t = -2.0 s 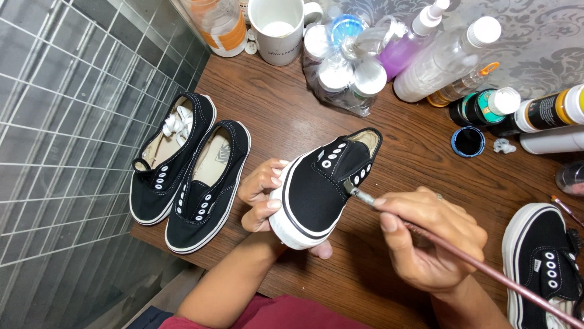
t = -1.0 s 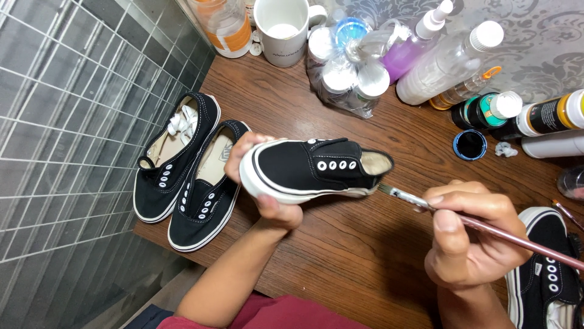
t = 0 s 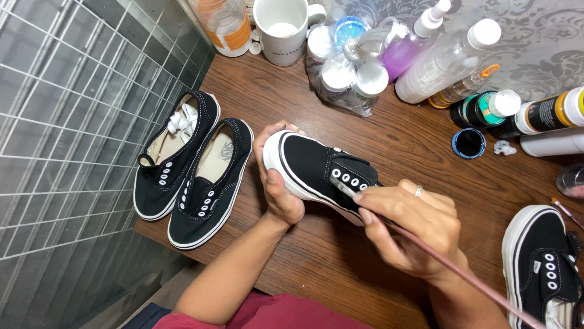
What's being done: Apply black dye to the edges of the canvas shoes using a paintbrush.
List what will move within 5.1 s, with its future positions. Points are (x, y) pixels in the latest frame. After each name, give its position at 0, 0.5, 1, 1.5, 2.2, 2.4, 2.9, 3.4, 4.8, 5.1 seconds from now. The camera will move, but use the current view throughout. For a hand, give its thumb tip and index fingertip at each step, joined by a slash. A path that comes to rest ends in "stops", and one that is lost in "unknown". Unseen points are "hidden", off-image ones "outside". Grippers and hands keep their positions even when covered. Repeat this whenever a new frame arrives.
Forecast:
black canvas sneaker with white sole: (324, 175) (331, 187) (330, 183) (327, 179) (325, 177) (326, 177) (330, 176) (327, 179) (336, 183) (337, 183)
long reddish-brown paintbrush: (427, 249) (441, 244) (451, 250) (461, 226) (454, 234) (455, 243) (506, 211) (562, 178) outside outside
left hand: (272, 174)/(280, 128) (278, 169)/(302, 118) (274, 157)/(292, 110) (270, 143)/(281, 111) (267, 140)/(278, 110) (268, 140)/(278, 111) (271, 138)/(284, 102) (285, 120)/(334, 111) (307, 117)/(353, 121) (308, 117)/(354, 120)
right hand: (366, 208)/(358, 203) (386, 214)/(377, 211) (389, 207)/(379, 205) (387, 197)/(383, 204) (382, 195)/(377, 201) (382, 193)/(377, 198) (468, 198)/(460, 183) (527, 153)/(534, 151) (516, 153)/(517, 151) (522, 155)/(525, 153)

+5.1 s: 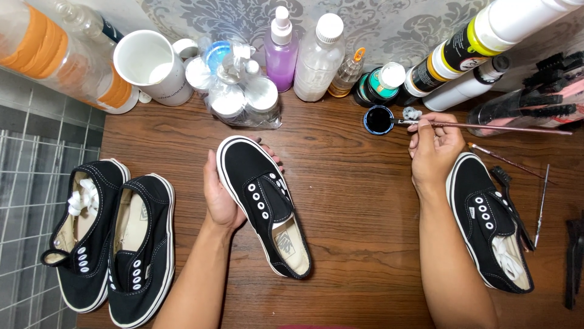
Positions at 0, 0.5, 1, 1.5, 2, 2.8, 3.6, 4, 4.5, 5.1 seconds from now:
black canvas sneaker with white sole: (264, 204) (262, 204) (263, 203) (263, 203) (266, 214) (262, 227) (263, 227) (263, 226) (265, 222) (268, 218)
long reddish-brown paintbrush: (480, 127) (483, 127) (476, 122) (472, 127) (410, 164) (371, 202) (370, 224) (369, 234) (366, 240) (369, 232)
left hand: (210, 153)/(260, 138) (210, 151)/(259, 138) (210, 151)/(259, 138) (211, 151)/(259, 138) (224, 156)/(276, 149) (231, 172)/(283, 163) (232, 170)/(282, 162) (231, 168)/(281, 162) (234, 161)/(279, 159) (237, 158)/(280, 157)
right hand: (422, 118)/(423, 116) (429, 114)/(427, 117) (430, 113)/(426, 121) (424, 119)/(424, 118) (379, 164)/(383, 162) (324, 212)/(323, 204) (323, 224)/(319, 216) (318, 232)/(316, 225) stops

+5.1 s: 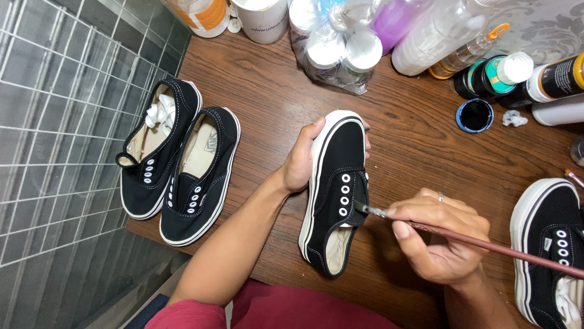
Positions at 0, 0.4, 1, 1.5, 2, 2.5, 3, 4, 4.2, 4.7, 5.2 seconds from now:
black canvas sneaker with white sole: (337, 190) (336, 189) (336, 185) (338, 184) (338, 185) (338, 192) (341, 198) (334, 176) (335, 176) (338, 177) (340, 181)
long reddish-brown paintbrush: (465, 239) (465, 246) (469, 245) (469, 260) (471, 254) (470, 236) (475, 234) (457, 245) (461, 249) (465, 252) (496, 239)
left hand: (324, 117)/(368, 129) (324, 116)/(367, 127) (321, 111)/(362, 125) (320, 111)/(362, 132) (319, 110)/(362, 128) (324, 118)/(370, 124) (325, 130)/(376, 132) (307, 105)/(349, 110) (305, 104)/(348, 113) (307, 106)/(350, 110) (310, 113)/(355, 109)
right hand: (397, 220)/(394, 216) (396, 216)/(392, 213) (395, 215)/(392, 218) (396, 221)/(391, 222) (399, 221)/(394, 223) (402, 216)/(401, 211) (411, 218)/(411, 209) (396, 208)/(395, 203) (398, 211)/(394, 206) (406, 214)/(400, 208) (446, 224)/(438, 212)

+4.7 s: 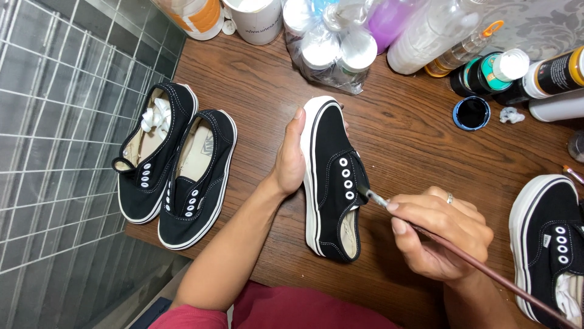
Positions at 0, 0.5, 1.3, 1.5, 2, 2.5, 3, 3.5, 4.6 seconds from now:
black canvas sneaker with white sole: (333, 178) (335, 182) (316, 162) (316, 162) (318, 163) (320, 162) (321, 162) (321, 161) (328, 164)
long reddish-brown paintbrush: (458, 252) (490, 238) (583, 155) outside outside outside outside outside (464, 237)
left hand: (300, 107)/(344, 110) (303, 115)/(349, 109) (266, 101)/(317, 91) (268, 102)/(317, 91) (270, 101)/(318, 89) (272, 100)/(317, 92) (272, 99)/(318, 93) (272, 99)/(319, 94) (275, 114)/(320, 85)
right hand: (400, 215)/(394, 209) (440, 224)/(432, 212) (519, 124)/(521, 121) (518, 125)/(520, 121) (521, 127)/(522, 123) (537, 136)/(540, 132) (538, 135)/(541, 132) (539, 120)/(531, 131) (409, 204)/(408, 194)

